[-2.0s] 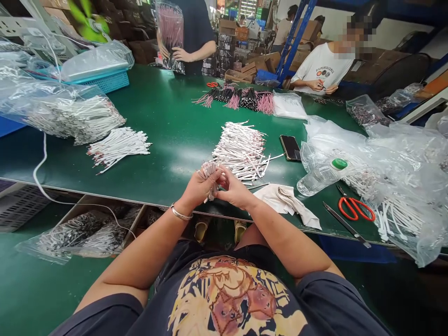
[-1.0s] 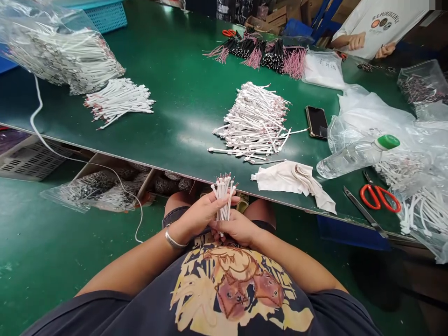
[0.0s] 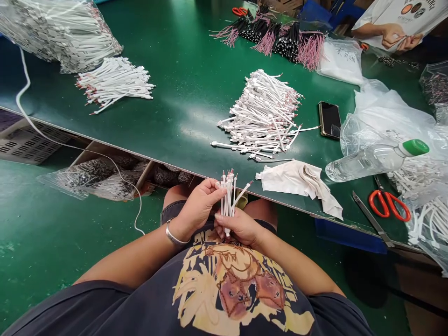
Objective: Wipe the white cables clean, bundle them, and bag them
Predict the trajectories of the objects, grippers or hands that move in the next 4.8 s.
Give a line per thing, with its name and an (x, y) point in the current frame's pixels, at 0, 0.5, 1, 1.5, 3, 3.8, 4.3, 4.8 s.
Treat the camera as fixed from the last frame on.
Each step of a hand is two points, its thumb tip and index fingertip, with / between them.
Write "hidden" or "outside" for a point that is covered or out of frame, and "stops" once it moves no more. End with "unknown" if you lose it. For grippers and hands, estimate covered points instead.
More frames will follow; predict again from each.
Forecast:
bundle of white cables: (228, 199) (234, 203) (235, 202) (236, 201) (222, 204) (222, 204) stops
left hand: (227, 190)/(221, 190) (229, 195)/(225, 196) (226, 199)/(225, 200) (238, 213)/(238, 214) (238, 202)/(238, 206) (239, 203)/(238, 207) (238, 202)/(240, 205) (236, 200)/(237, 205)
right hand: (216, 216)/(219, 226) (228, 218)/(224, 233) (230, 218)/(224, 232) (227, 220)/(226, 237) (250, 206)/(248, 202) (249, 203)/(244, 204) (248, 202)/(244, 204) (245, 203)/(238, 203)

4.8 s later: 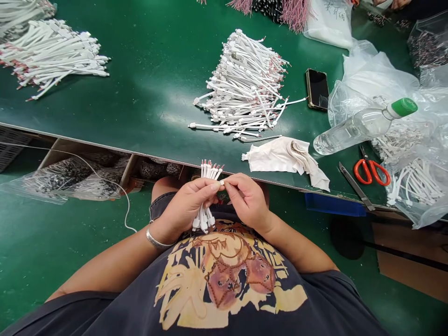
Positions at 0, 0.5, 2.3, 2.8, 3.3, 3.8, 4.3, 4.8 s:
red-handled scissors: (369, 169) (369, 169) (339, 199) (235, 195) (237, 197) (238, 198) (255, 203) (367, 185)
left hand: (219, 185)/(221, 191) (218, 186)/(221, 190) (219, 181)/(224, 182) (216, 185)/(221, 187) (218, 187)/(222, 190) (219, 186)/(223, 191) (219, 186)/(224, 188) (227, 189)/(231, 192)
right hand: (229, 187)/(221, 188) (226, 180)/(222, 182) (290, 198)/(308, 184) (228, 207)/(242, 190) (229, 204)/(241, 193) (229, 205)/(240, 197) (250, 198)/(258, 193) (363, 183)/(375, 188)

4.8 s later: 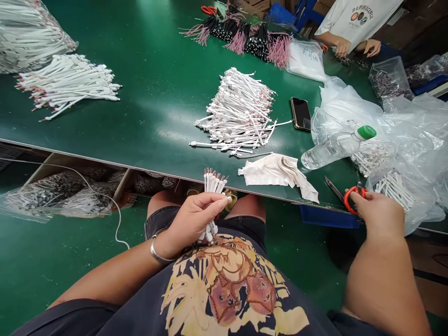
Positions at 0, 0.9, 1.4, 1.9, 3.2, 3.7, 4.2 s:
bundle of white cables: (211, 203) (213, 208) (215, 204) (238, 204) (221, 204) (219, 206) (219, 207)
red-handled scissors: (352, 197) (357, 190) stops
left hand: (226, 202)/(230, 205) (228, 211)/(231, 216) (230, 208)/(234, 210) (238, 222)/(243, 183) (217, 201)/(224, 202) (208, 190)/(209, 187) (202, 188)/(200, 192)
right hand: (350, 195)/(360, 200) (232, 214)/(227, 208) (241, 207)/(240, 208) (219, 247)/(210, 231) (214, 217)/(210, 220) (212, 219)/(209, 221) (211, 220)/(209, 223)

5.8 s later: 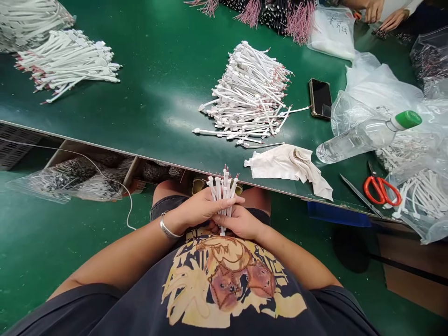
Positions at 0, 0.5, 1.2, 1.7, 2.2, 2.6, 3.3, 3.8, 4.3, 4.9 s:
bundle of white cables: (224, 198) (221, 166) (242, 144) (244, 141) (200, 154) (199, 191) (207, 193) (202, 194) (201, 205) (198, 206)
left hand: (235, 201)/(242, 200) (245, 174)/(251, 170) (198, 160)/(179, 109) (199, 159)/(174, 110) unknown
right hand: (213, 216)/(211, 224) (217, 164)/(208, 151) (215, 145)/(206, 146) (217, 144)/(201, 147) (204, 154)/(197, 154) (190, 220)/(191, 231) (220, 220)/(215, 206) (233, 210)/(233, 218) (241, 208)/(238, 214) (229, 228)/(229, 235)

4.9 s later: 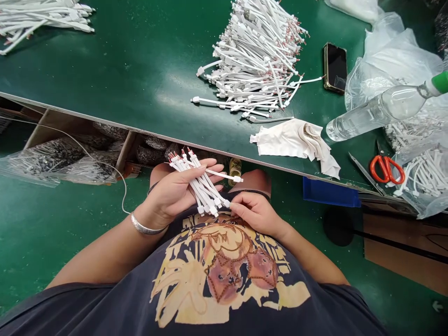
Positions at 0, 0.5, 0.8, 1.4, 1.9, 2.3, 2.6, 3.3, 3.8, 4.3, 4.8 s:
bundle of white cables: (199, 183) (198, 183) (200, 183) (196, 181) (197, 179) (197, 179) (198, 179) (197, 180) (197, 181) (197, 181) (175, 155)
single white cable: hidden hidden hidden hidden hidden hidden hidden hidden (209, 185) (208, 184) (213, 166)
left hand: (207, 170)/(215, 161) (205, 170)/(214, 161) (207, 171)/(216, 162) (203, 168)/(211, 158) (203, 166)/(212, 156) (203, 166)/(211, 156) (203, 166)/(211, 156) (202, 164)/(212, 156) (202, 165)/(213, 157) (201, 165)/(213, 157) (175, 137)/(183, 127)
right hand: (233, 205)/(232, 212) (239, 195)/(239, 203) (243, 189)/(241, 196) (232, 197)/(228, 205) (237, 190)/(226, 196) (228, 194)/(220, 199) (227, 197)/(221, 198) (225, 197)/(220, 202) (230, 193)/(226, 198) (229, 192)/(225, 195) (243, 180)/(240, 186)

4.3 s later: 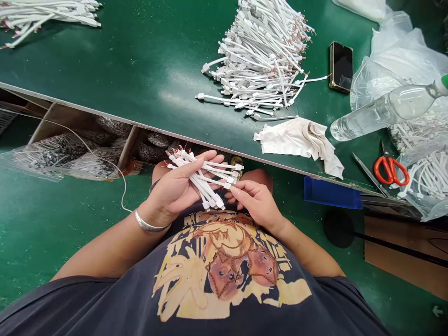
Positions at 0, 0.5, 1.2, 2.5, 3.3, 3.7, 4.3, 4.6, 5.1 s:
bundle of white cables: (200, 176) (179, 149) (192, 158) (184, 154) (189, 149) (192, 146) (197, 158) (201, 158) (219, 134)
single white cable: (211, 180) (216, 162) (278, 136) stops
single white cable: hidden hidden hidden (247, 166) (303, 126) stops
single white cable: hidden hidden hidden hidden (211, 163) (303, 150) (297, 135) stops
left hand: (205, 161)/(217, 153) (179, 132)/(187, 121) (193, 138)/(203, 128) (185, 137)/(194, 128) (194, 137)/(204, 127) (194, 132)/(203, 121) (199, 141)/(210, 130) (203, 143)/(215, 132) (222, 113)/(239, 100)
right hand: (232, 189)/(227, 192) (247, 176)/(244, 183) (221, 195)/(218, 187) (264, 183)/(261, 191) (234, 175)/(234, 183) (305, 162)/(299, 170) (227, 185)/(224, 196) (234, 183)/(225, 193) (257, 163)/(244, 173)

